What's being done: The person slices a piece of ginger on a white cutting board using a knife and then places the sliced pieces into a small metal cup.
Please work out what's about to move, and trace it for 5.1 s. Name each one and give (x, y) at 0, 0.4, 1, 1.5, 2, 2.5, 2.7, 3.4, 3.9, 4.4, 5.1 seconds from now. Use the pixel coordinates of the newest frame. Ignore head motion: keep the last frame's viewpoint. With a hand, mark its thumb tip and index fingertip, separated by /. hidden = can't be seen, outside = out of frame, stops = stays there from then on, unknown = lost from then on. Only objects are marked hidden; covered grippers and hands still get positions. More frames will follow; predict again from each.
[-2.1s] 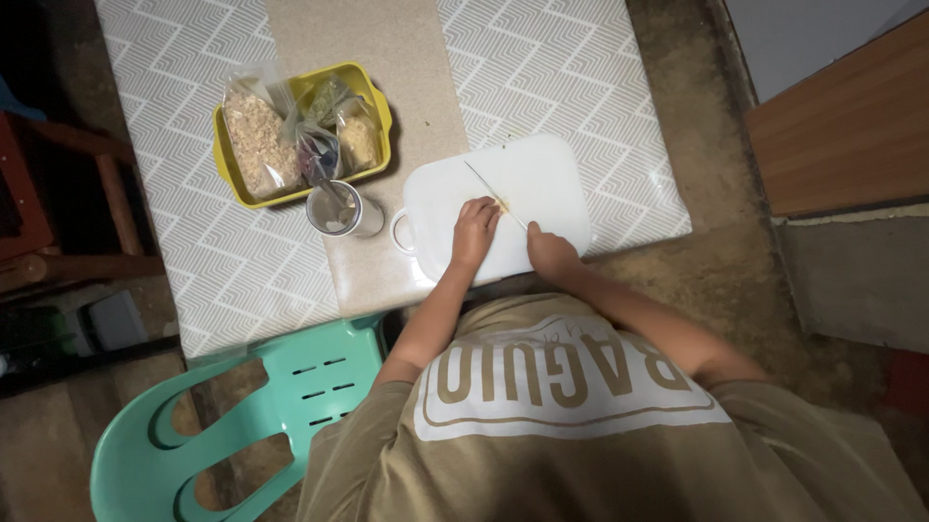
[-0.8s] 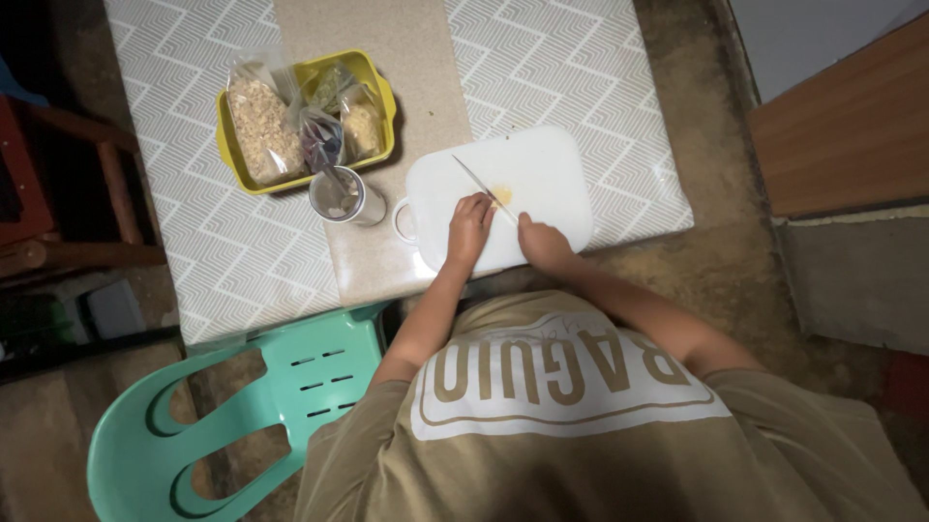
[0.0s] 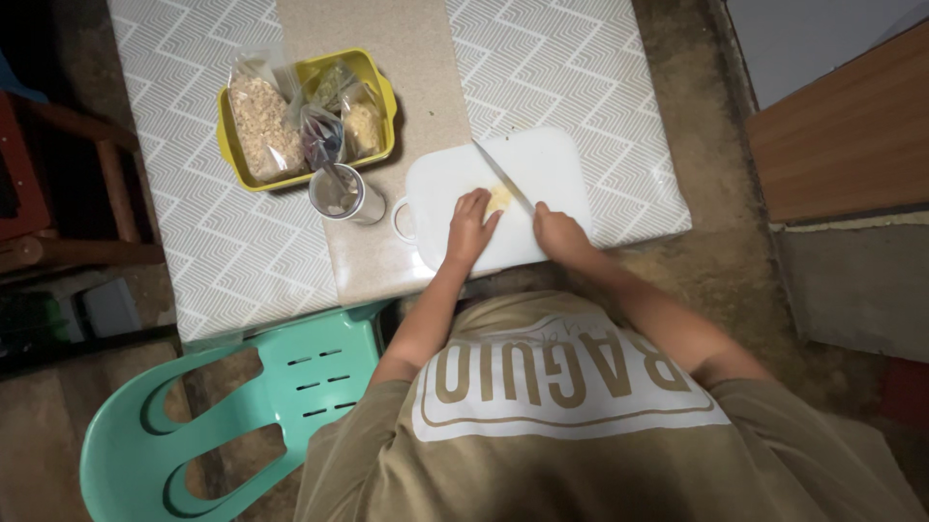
kitchen knife: (518, 194) (517, 202) (516, 199) (513, 205) (493, 222) (498, 219) (507, 216) (507, 222) (528, 202) (523, 209) (515, 205)
left hand: (498, 213)/(488, 195) (508, 206)/(498, 184) (505, 202)/(499, 190) (495, 224)/(472, 189) (493, 233)/(462, 188) (469, 229)/(465, 188) (478, 228)/(474, 185) (479, 229)/(478, 186) (502, 216)/(474, 183) (504, 204)/(494, 186) (495, 206)/(492, 195)
right hand: (539, 217)/(542, 220) (539, 224)/(544, 226) (536, 222)/(541, 224) (535, 228)/(540, 229) (521, 240)/(523, 242) (526, 238)/(527, 241) (537, 236)/(539, 237) (534, 246)/(534, 247) (552, 226)/(555, 228) (549, 231)/(550, 234) (539, 222)/(540, 227)

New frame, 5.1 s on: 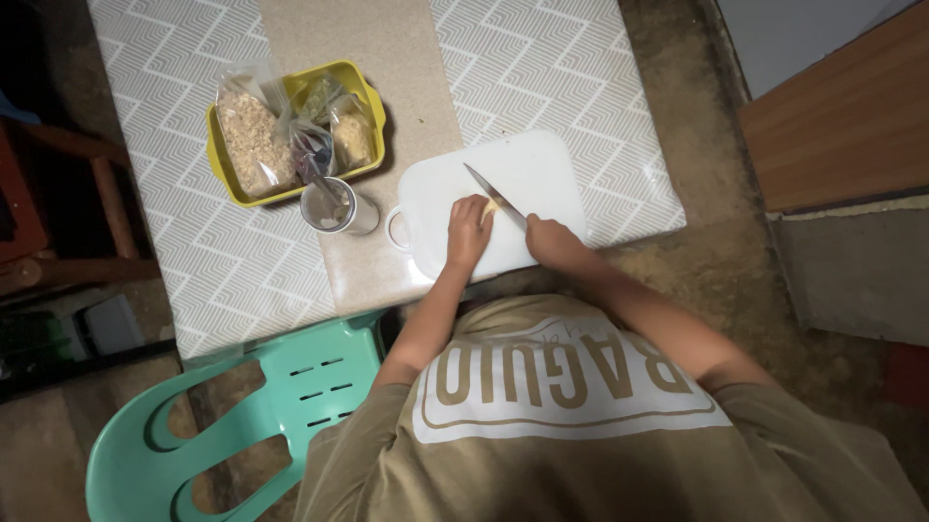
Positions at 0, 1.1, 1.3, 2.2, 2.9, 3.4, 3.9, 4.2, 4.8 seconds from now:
kitchen knife: (509, 210) (506, 211) (509, 211) (507, 218) (501, 219) (501, 219) (526, 200) (519, 212) (514, 210)

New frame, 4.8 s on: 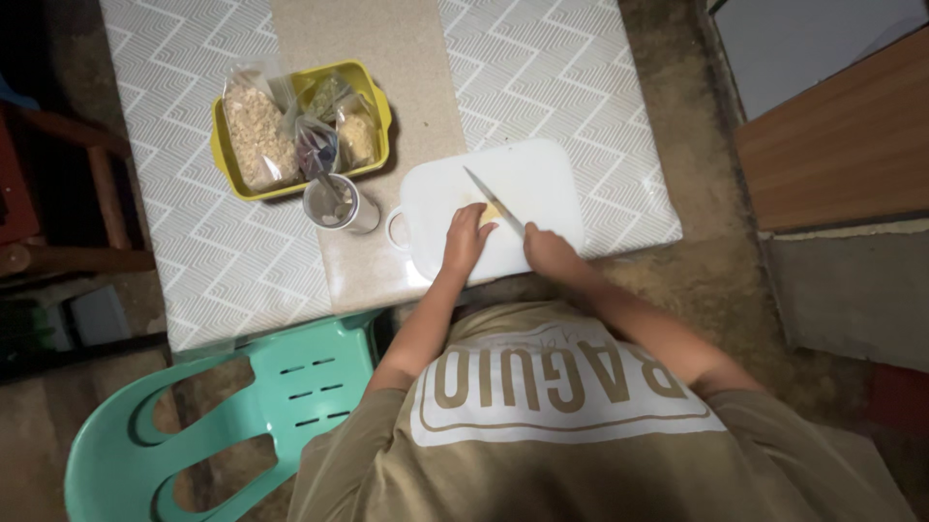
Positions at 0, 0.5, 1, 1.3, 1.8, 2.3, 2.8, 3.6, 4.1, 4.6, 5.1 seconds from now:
left hand: (494, 225)/(483, 206) (493, 228)/(483, 211) (488, 225)/(480, 211) (488, 225)/(480, 212) (487, 226)/(478, 213) (486, 226)/(478, 212) (488, 230)/(477, 211) (499, 238)/(481, 208) (491, 239)/(471, 203) (499, 249)/(474, 197) (495, 232)/(478, 208)
right hand: (531, 237)/(534, 239) (527, 241)/(528, 242) (525, 243)/(526, 243) (521, 236)/(522, 239) (519, 233)/(520, 235) (518, 231)/(518, 234) (520, 233)/(521, 236) (520, 248)/(523, 248) stops

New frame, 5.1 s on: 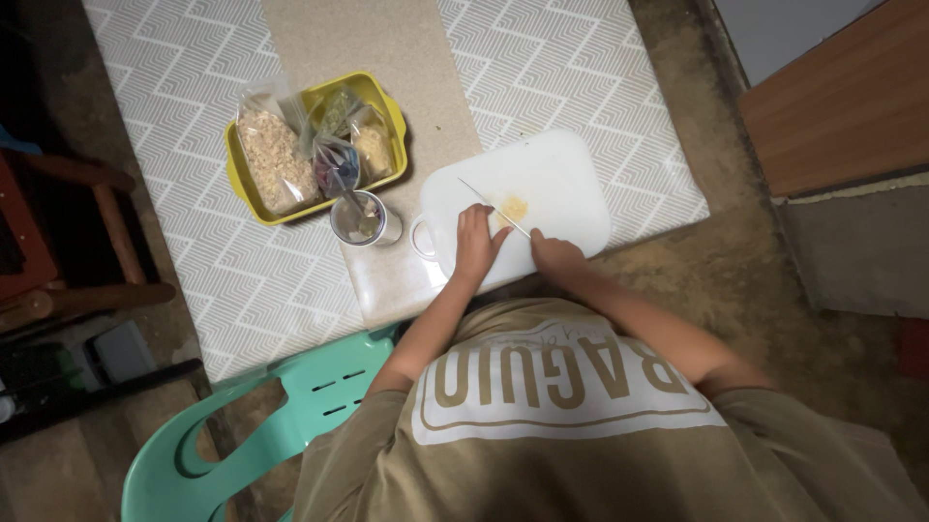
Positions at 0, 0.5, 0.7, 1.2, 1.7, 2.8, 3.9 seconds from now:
kitchen knife: (512, 223) (514, 225) (512, 220) (523, 216) (526, 214) (528, 212) (560, 219)
left hand: (509, 230)/(491, 208) (505, 228)/(492, 212) (505, 226)/(492, 211) (512, 227)/(501, 206) (512, 223)/(503, 211) (509, 219)/(498, 208) (538, 204)/(512, 187)
right hand: (538, 246)/(539, 246) (539, 249)/(542, 248) (539, 239)/(543, 241) (548, 239)/(551, 237) (552, 235)/(554, 233) (544, 228)/(546, 225) (569, 240)/(567, 220)

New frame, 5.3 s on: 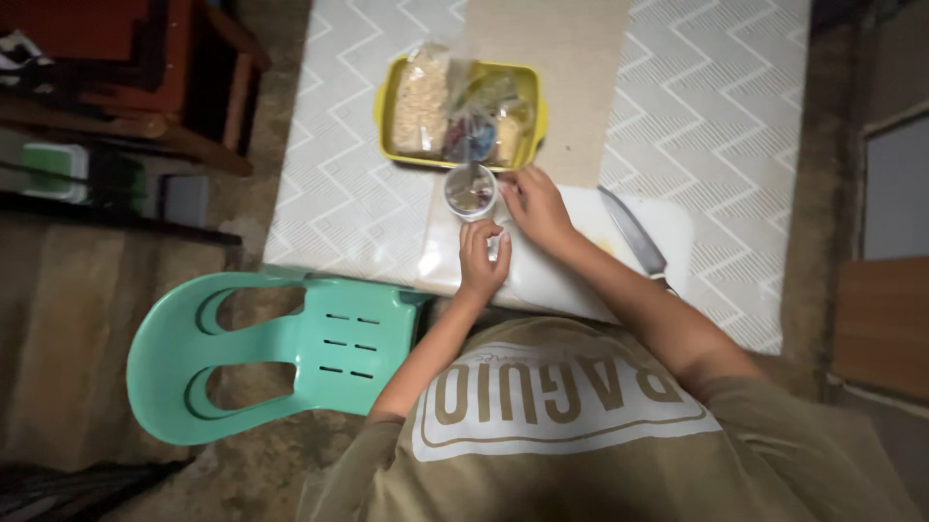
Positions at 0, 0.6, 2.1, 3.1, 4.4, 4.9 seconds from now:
yellow ginger pieces: (601, 244) hidden (575, 241) (590, 238) stops
metal spoon: (469, 157) (538, 176) (589, 260) (501, 180) (599, 241) (615, 245)
left hand: (505, 235)/(498, 229) (529, 248)/(528, 245) (564, 255)/(546, 225) (531, 241)/(528, 212) (541, 257)/(540, 225) (577, 289)/(541, 255)
right hand: (503, 188)/(508, 183) (580, 163)/(583, 160) (601, 283)/(591, 264) (530, 217)/(511, 179) (621, 266)/(605, 250) (637, 269)/(619, 250)

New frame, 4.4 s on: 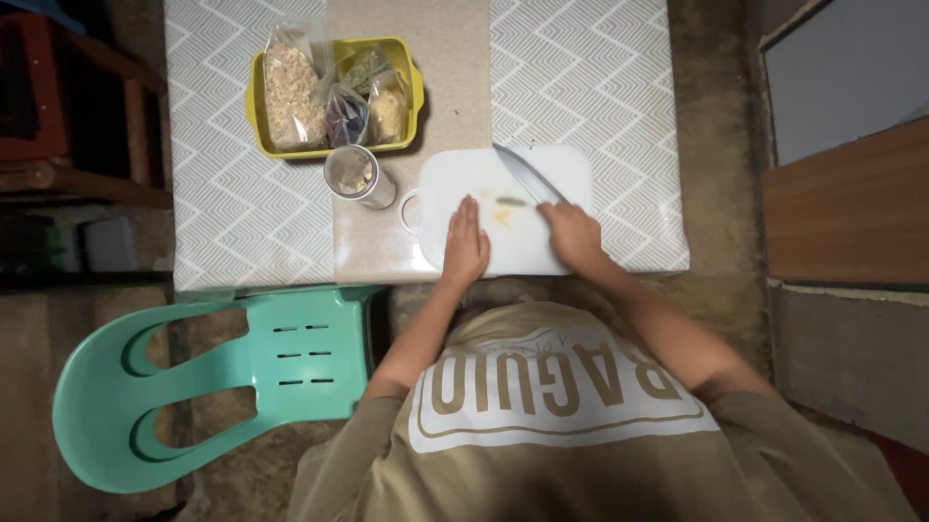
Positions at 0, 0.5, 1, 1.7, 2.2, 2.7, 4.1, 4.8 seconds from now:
yellow ginger pieces: (502, 216) (502, 216) (506, 223) (510, 230) (499, 213) (354, 166) hidden hidden
metal spoon: (531, 206) (547, 205) (527, 228) (527, 237) (517, 227) (387, 157) (536, 220) (517, 237)
left hand: (481, 232)/(472, 200) (523, 255)/(481, 230) (523, 229)/(494, 208) (521, 239)/(492, 219) (482, 233)/(455, 208) (457, 224)/(453, 201) (495, 244)/(487, 214) (506, 235)/(482, 210)
right hand: (559, 225)/(541, 212) (575, 224)/(555, 209) (545, 245)/(535, 234) (544, 257)/(532, 239) (532, 244)/(523, 228) (425, 185)/(403, 159) (567, 239)/(542, 225) (532, 259)/(518, 245)

